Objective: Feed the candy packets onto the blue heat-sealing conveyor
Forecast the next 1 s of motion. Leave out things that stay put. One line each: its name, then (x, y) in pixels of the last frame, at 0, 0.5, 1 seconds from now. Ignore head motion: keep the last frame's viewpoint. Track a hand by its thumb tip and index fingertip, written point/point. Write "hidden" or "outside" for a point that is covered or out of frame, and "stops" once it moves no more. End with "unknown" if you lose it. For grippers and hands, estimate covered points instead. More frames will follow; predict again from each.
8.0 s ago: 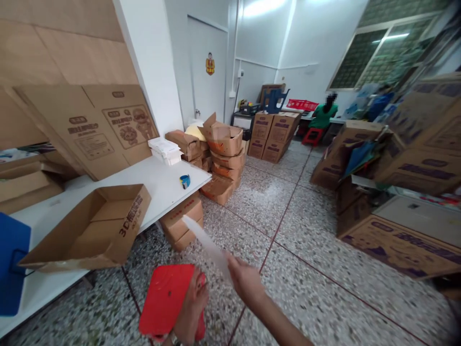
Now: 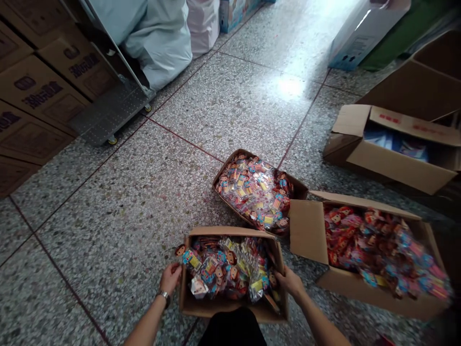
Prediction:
cardboard box of cartoon-face candy packets: (233, 275) (230, 274) (213, 321)
right hand: (276, 270)/(276, 268) (277, 273)/(274, 269) (295, 304)/(283, 294)

